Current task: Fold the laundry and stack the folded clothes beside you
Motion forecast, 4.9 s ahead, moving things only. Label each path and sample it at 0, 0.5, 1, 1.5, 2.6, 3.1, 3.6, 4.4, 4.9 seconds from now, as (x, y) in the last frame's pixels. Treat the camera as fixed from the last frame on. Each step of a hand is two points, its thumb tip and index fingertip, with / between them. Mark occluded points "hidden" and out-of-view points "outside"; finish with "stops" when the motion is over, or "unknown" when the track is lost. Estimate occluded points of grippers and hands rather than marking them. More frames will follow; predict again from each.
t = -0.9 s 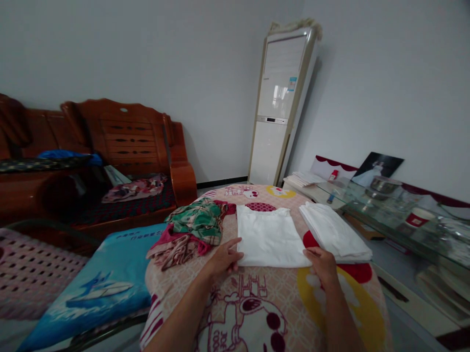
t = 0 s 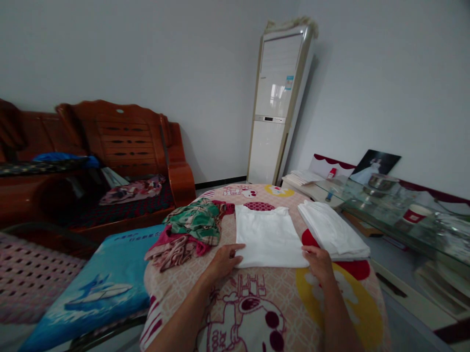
white T-shirt: (267, 236) (268, 236) (267, 236) (266, 237) (267, 244) (269, 244) (270, 239) (270, 248) (271, 248)
left hand: (241, 258)/(244, 246) (240, 257)/(245, 246) (254, 255)/(257, 244) (242, 219)/(246, 213) (246, 219)/(245, 207) (246, 220)/(246, 210) (244, 214)/(247, 208) (248, 255)/(253, 248) (262, 237)/(269, 232)
right hand: (305, 252)/(301, 248) (304, 252)/(301, 250) (306, 249)/(303, 250) (292, 220)/(288, 217) (286, 216)/(281, 207) (285, 218)/(282, 213) unknown

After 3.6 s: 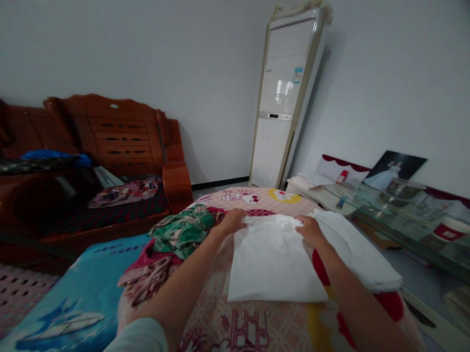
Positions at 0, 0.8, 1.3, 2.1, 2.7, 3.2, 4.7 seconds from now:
white T-shirt: (275, 257) (274, 269) (275, 271) (275, 270) (277, 269) (271, 269) (268, 267)
left hand: (244, 226)/(248, 218) (247, 283)/(254, 273) (265, 259)/(273, 252) (270, 274)/(277, 255) (269, 275)/(276, 256) (258, 259)/(261, 242) (241, 248)/(236, 251)

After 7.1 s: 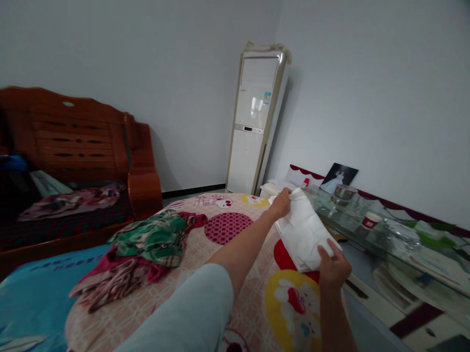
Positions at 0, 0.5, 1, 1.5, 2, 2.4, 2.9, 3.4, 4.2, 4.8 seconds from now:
white T-shirt: (303, 230) (300, 238) stops
green plaid shirt: (152, 237) (152, 237) (152, 237) (155, 237) (199, 251) (234, 255) (224, 256) (218, 252) (223, 265) (228, 267)
left hand: (293, 205)/(292, 199) (255, 247)/(260, 236) (196, 242)/(202, 230) (160, 237)/(161, 235) (237, 251)/(242, 251) (218, 270)/(224, 244) (202, 234)/(201, 242) (184, 226)/(185, 233) (202, 242)/(208, 235) (197, 236)/(203, 228)
right hand: (320, 245)/(330, 241) (318, 248)/(320, 245) (248, 258)/(247, 251) (250, 258)/(248, 252) (235, 260)/(235, 257) (267, 252)/(265, 254) (254, 254)/(253, 247) (244, 258)/(244, 255) (236, 265)/(233, 263) (254, 254)/(252, 253)

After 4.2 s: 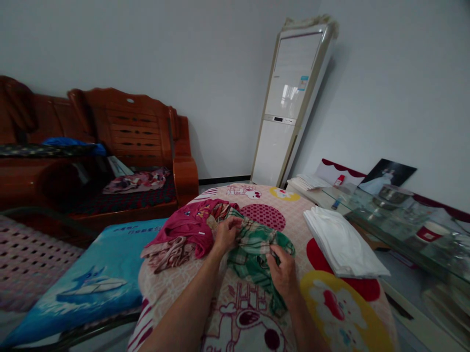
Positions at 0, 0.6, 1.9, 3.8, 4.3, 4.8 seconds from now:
green plaid shirt: (256, 251) (262, 254) (265, 251) (245, 248) (234, 271) (244, 270)
left hand: (237, 228)/(242, 221) (233, 221)/(239, 215) (259, 251)/(257, 248) unknown
right hand: (270, 254)/(267, 251) (288, 246)/(284, 245) (293, 250)/(296, 245) (273, 274)/(270, 262) (268, 256)/(269, 263) (296, 246)/(295, 253)

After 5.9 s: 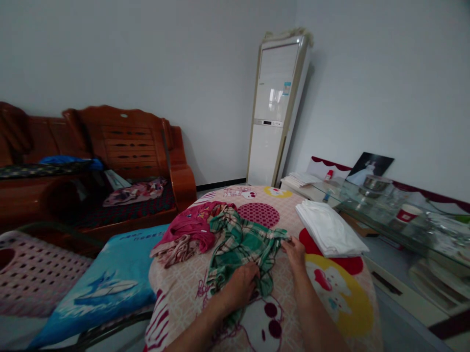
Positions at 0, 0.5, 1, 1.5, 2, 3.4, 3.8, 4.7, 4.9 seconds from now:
green plaid shirt: (242, 250) (247, 246) (243, 238) (266, 261) (252, 225) (251, 226) (257, 235) (260, 245) (264, 248)
left hand: (252, 287)/(260, 282) (244, 269)/(245, 257) (225, 242)/(231, 239) (232, 237)/(238, 234) (231, 194)/(232, 182) (225, 238)/(226, 238) unknown
right hand: (282, 240)/(283, 240) (277, 250)/(273, 234) (284, 240)/(281, 231) (333, 234)/(328, 224) (287, 201)/(288, 187) (274, 235)/(276, 240) (308, 223)/(310, 223) (297, 251)/(298, 253) (309, 249)/(307, 245)

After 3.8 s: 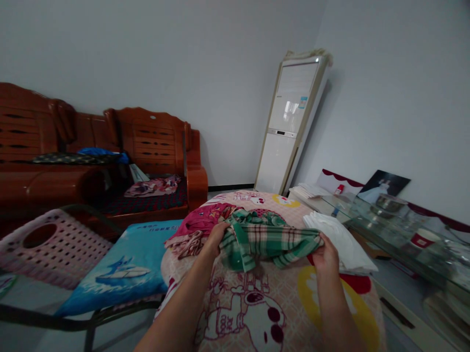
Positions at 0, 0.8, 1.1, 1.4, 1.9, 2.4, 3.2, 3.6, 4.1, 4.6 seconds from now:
green plaid shirt: (264, 240) (266, 249) (272, 252) (261, 256) (259, 258) (255, 257) (261, 249) (259, 248) (258, 244) (255, 244)
right hand: (317, 233)/(318, 234) (303, 260)/(304, 262) (316, 259)/(314, 255) (319, 252)/(318, 258) (280, 229)/(282, 226) (279, 224)/(279, 221) (285, 203)/(285, 201) (286, 224)/(281, 217) (311, 259)/(308, 261) (308, 276)/(303, 272)

